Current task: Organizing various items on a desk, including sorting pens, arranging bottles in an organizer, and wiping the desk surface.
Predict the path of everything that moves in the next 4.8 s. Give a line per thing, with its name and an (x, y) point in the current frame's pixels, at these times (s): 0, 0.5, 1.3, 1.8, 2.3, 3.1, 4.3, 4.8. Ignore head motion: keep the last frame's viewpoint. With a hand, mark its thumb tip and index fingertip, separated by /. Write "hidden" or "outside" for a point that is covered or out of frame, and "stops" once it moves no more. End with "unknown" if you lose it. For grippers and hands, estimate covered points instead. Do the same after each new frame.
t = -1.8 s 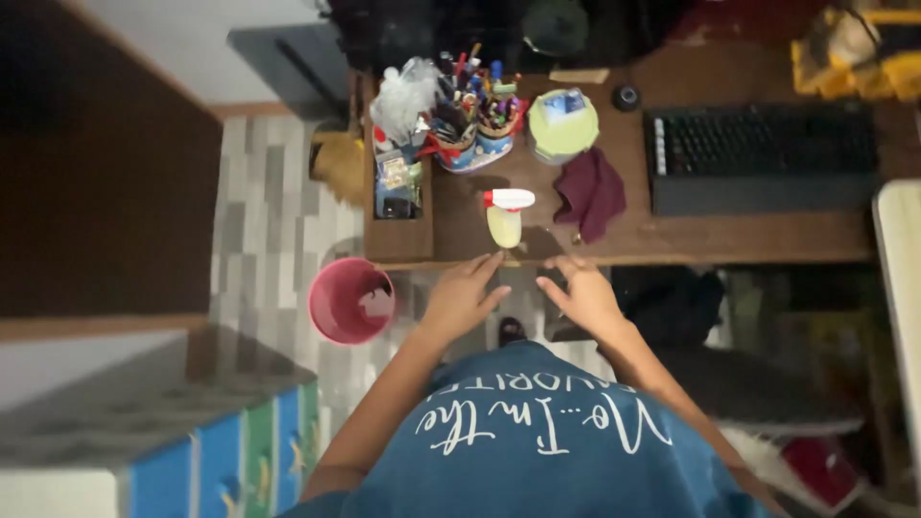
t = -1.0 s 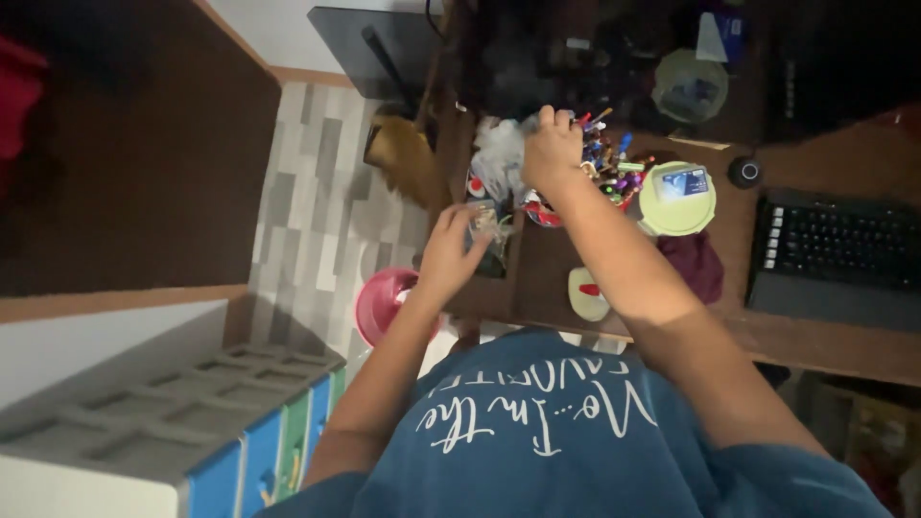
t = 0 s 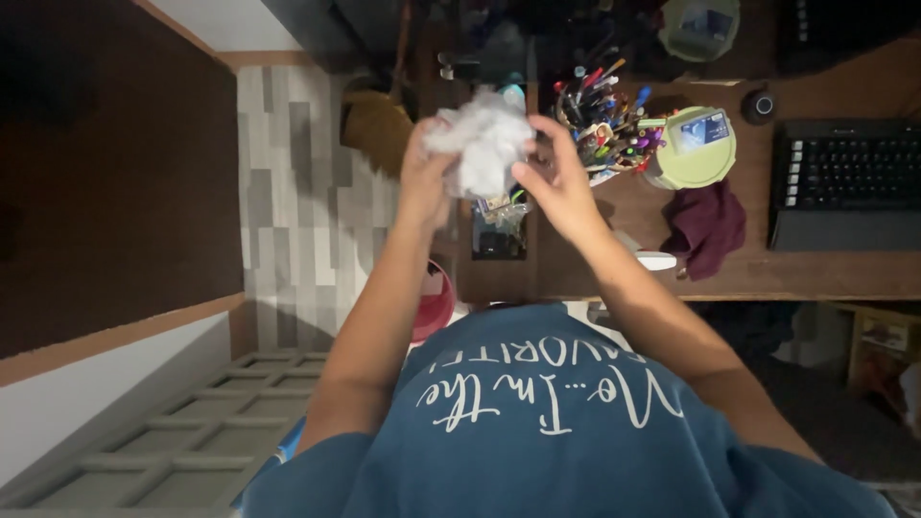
crumpled white plastic bag: (482, 141) (498, 171) (436, 235) (415, 293) stops
small clear plastic wrapper: hidden hidden hidden hidden hidden (569, 209) (532, 274) (516, 275)
left hand: (458, 152)/(448, 125) (438, 157)/(438, 133) (430, 219)/(434, 214) (423, 340)/(406, 317) (381, 360)/(344, 332) (465, 308)/(469, 294) (535, 282)/(525, 270) (511, 260)/(507, 257)
right hand: (514, 172)/(530, 128) (549, 174)/(556, 153) (478, 300)/(472, 243) (455, 308)/(447, 300) (424, 313)/(428, 288) (574, 228)/(578, 211) (543, 258)/(517, 258) (547, 258)/(518, 258)

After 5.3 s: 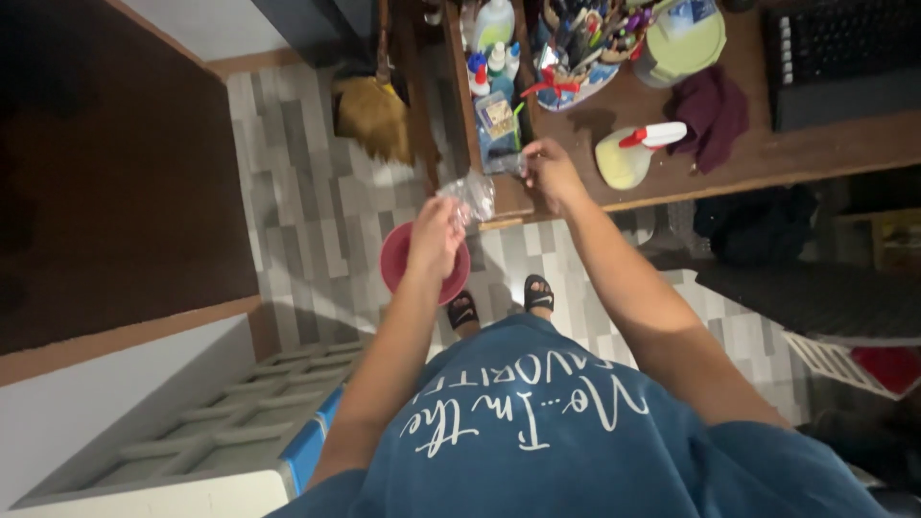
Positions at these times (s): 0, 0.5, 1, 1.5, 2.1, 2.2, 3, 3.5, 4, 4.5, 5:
small clear plastic wrapper: (469, 196) (467, 205) (446, 249) (420, 278) hidden hidden hidden hidden hidden hidden hidden
yellow spray bottle with red and white trigger: (630, 152) (630, 152) (630, 152) (630, 152) (630, 152) (630, 152) (602, 197) (624, 139) (683, 90) stops
round tub with pale green lid: (681, 40) (681, 40) (681, 40) (681, 40) (681, 40) (681, 40) (646, 74) (715, 53) (762, 55) stops
shoe-shaped holder full of pens: (586, 58) (586, 58) (586, 58) (586, 58) (586, 58) (586, 58) (586, 58) (586, 58) (586, 58) (540, 103) (594, 148)
left hand: (447, 200)/(451, 199) (444, 208)/(449, 208) (433, 245)/(435, 238) (380, 320)/(371, 305) (451, 263)/(452, 250) (494, 244)/(495, 230) (585, 196)/(576, 181) (604, 137)/(601, 119) (626, 118)/(612, 83) (529, 217)/(517, 196) (546, 211)/(523, 185)
right hand: (530, 166)/(525, 153) (513, 148)/(511, 138) (462, 255)/(451, 228) (422, 285)/(409, 271) (528, 267)/(525, 257) (585, 249)/(582, 243) (651, 89)/(664, 83) (703, 91)/(709, 95) (643, 164)/(647, 151) (544, 138)/(577, 66) (594, 192)/(642, 131)

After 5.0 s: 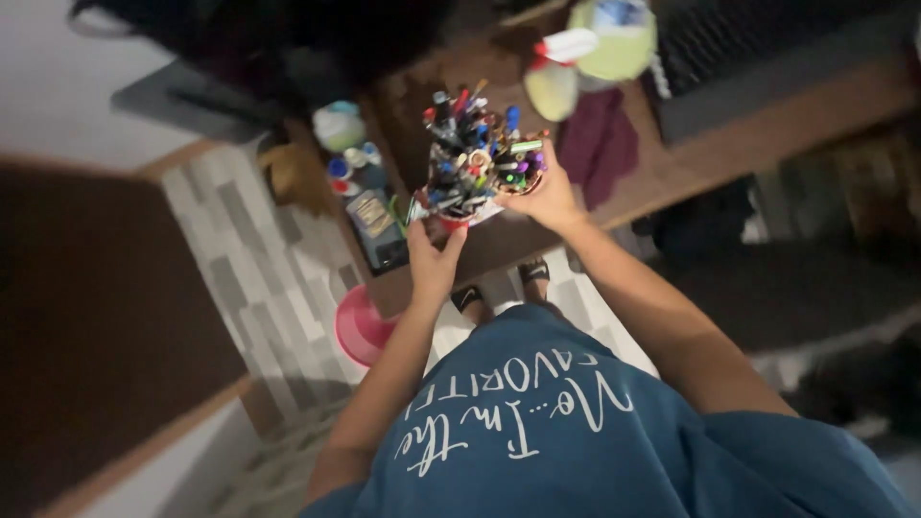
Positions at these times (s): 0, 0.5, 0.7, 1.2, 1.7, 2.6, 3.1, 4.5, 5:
shoe-shaped holder full of pens: (478, 161) (669, 199) (791, 193) outside outside outside outside hidden hidden
small glue bottle with dark blue cap: (338, 168) (338, 168) (338, 168) (338, 168) (338, 168) (338, 168) (338, 168) (338, 168) (332, 219)
small glue bottle with red cap: (344, 187) (344, 187) (344, 187) (344, 187) (344, 187) (344, 187) (344, 187) (344, 187) (318, 266)
left hand: (460, 228)/(432, 208) (607, 261)/(571, 209) (686, 257)/(652, 210) outside outside outside/(902, 198) (594, 387)/(554, 362) (337, 269)/(296, 246) (330, 269)/(315, 249)
right hand: (497, 201)/(526, 135) (653, 240)/(691, 182) (762, 234)/(815, 181) outside outside outside (645, 342)/(625, 314) (327, 221)/(320, 189) (335, 270)/(339, 235)

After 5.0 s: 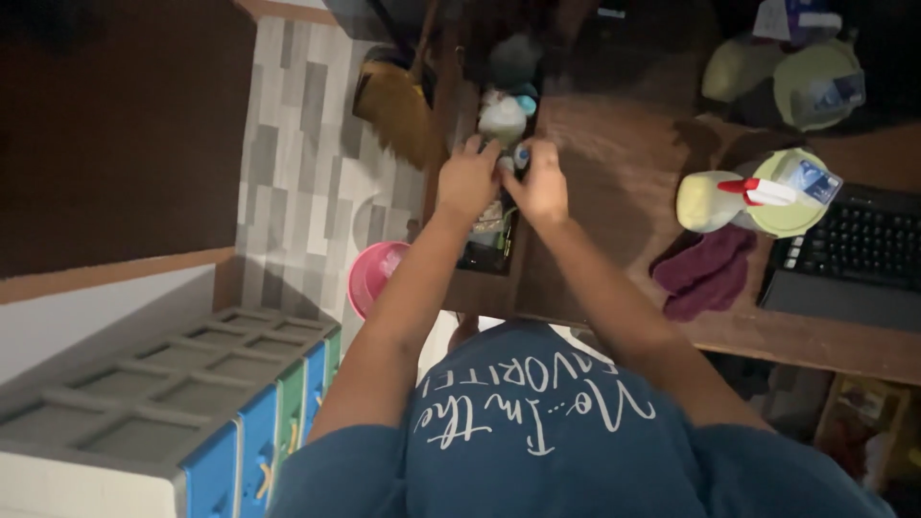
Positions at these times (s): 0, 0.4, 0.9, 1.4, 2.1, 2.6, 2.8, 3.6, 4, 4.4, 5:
small glue bottle with dark blue cap: (511, 151) (523, 156) (539, 164) (595, 216) hidden hidden hidden (615, 215) stops
small glue bottle with red cap: (496, 174) (496, 180) (540, 192) (590, 243) (608, 237) stops
small white spray bottle with green label: (536, 154) (552, 166) (573, 182) (625, 209) (673, 180) stops
small white bottle with blue tip: (522, 154) (553, 160) (599, 169) (639, 186) (688, 207) stops
translucent white bottle with pale green label: (502, 119) (502, 119) (502, 119) (502, 119) (538, 143) (508, 167) (503, 171) (615, 163) (643, 160) stops
white lotion bottle with light blue cap: (524, 104) (524, 104) (524, 104) (524, 104) (524, 104) (524, 104) (524, 104) (526, 107) (528, 116) (565, 155) (596, 176)
left hand: (495, 169)/(496, 142) (491, 188)/(496, 171) (549, 196)/(550, 179) (592, 259)/(612, 223) (522, 163)/(526, 130) (487, 145)/(499, 122) (486, 139)/(494, 121) (518, 151)/(518, 139) (523, 156)/(531, 141) (552, 176)/(562, 143) (540, 144)/(536, 103)
right hand: (501, 173)/(524, 142) (505, 204)/(504, 175) (586, 191)/(591, 177) (631, 211)/(645, 199) (538, 156)/(542, 106) (522, 178)/(507, 145) (517, 178)/(511, 153) (592, 183)/(626, 162) (618, 228)/(643, 199) (582, 217)/(598, 177) (596, 193)/(606, 165)

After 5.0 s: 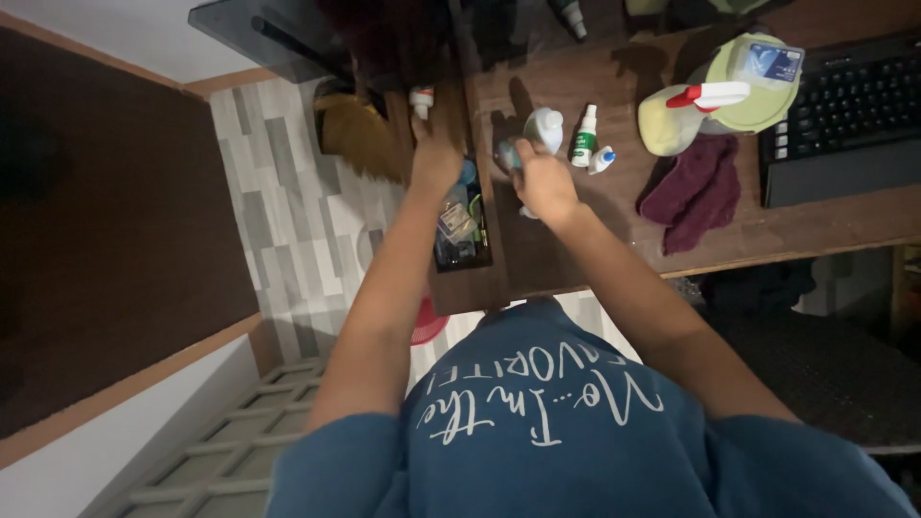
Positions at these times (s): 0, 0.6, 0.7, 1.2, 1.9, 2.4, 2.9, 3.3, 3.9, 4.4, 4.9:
white round bottle with white cap: (422, 101) (428, 93) (430, 101) (525, 175) (575, 205) stops
flat blue case stacked with small boxes: (456, 229) (456, 229) (456, 229) (456, 229) (456, 229) (460, 233) (454, 239) (560, 269) (596, 214) (612, 232) (612, 232)
round Gulf sticker: (435, 165) (435, 165) (435, 165) (435, 165) (435, 165) (435, 165) (435, 165) (435, 165) (435, 165) (435, 165) (459, 159)
left hand: (453, 140)/(435, 102) (447, 147)/(439, 113) (446, 144)/(440, 114) (495, 194)/(487, 154) (466, 228)/(447, 177) (465, 241)/(452, 177) (462, 220)/(445, 175) (542, 248)/(532, 237) (569, 240)/(537, 213) (460, 213)/(453, 198) (459, 174)/(457, 165)
right hand: (515, 172)/(515, 142) (507, 179)/(508, 152) (507, 178)/(507, 152) (512, 188)/(524, 150) (570, 213)/(604, 175) (476, 276)/(477, 259) (475, 263)/(482, 233) (585, 272)/(578, 245) (622, 193)/(613, 173) (514, 265)/(502, 257) (485, 212)/(473, 203)

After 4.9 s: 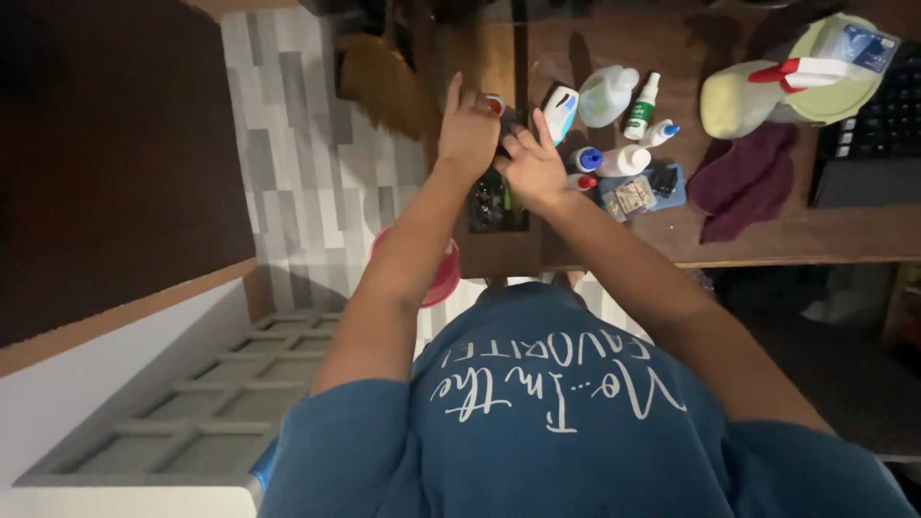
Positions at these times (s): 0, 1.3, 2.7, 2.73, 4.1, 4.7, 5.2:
round Gulf sticker: (491, 107) (442, 163) (559, 195) (559, 195) hidden hidden hidden
clear box of black binder clips: (495, 201) (508, 176) (651, 187) (652, 187) (696, 204) stops
lime green plastic fork: hidden (525, 174) (681, 185) (683, 183) (724, 209) stops
left hand: (488, 123)/(487, 114) (430, 162)/(427, 153) (522, 200)/(521, 183) (514, 196)/(509, 179) (468, 181)/(478, 178) (465, 188)/(475, 184) (460, 190)/(471, 188)
right hand: (510, 168)/(498, 156) (510, 174)/(494, 125) (677, 171)/(690, 145) (679, 170)/(691, 149) (521, 206)/(511, 180) (544, 220)/(538, 207) (526, 198)/(527, 194)

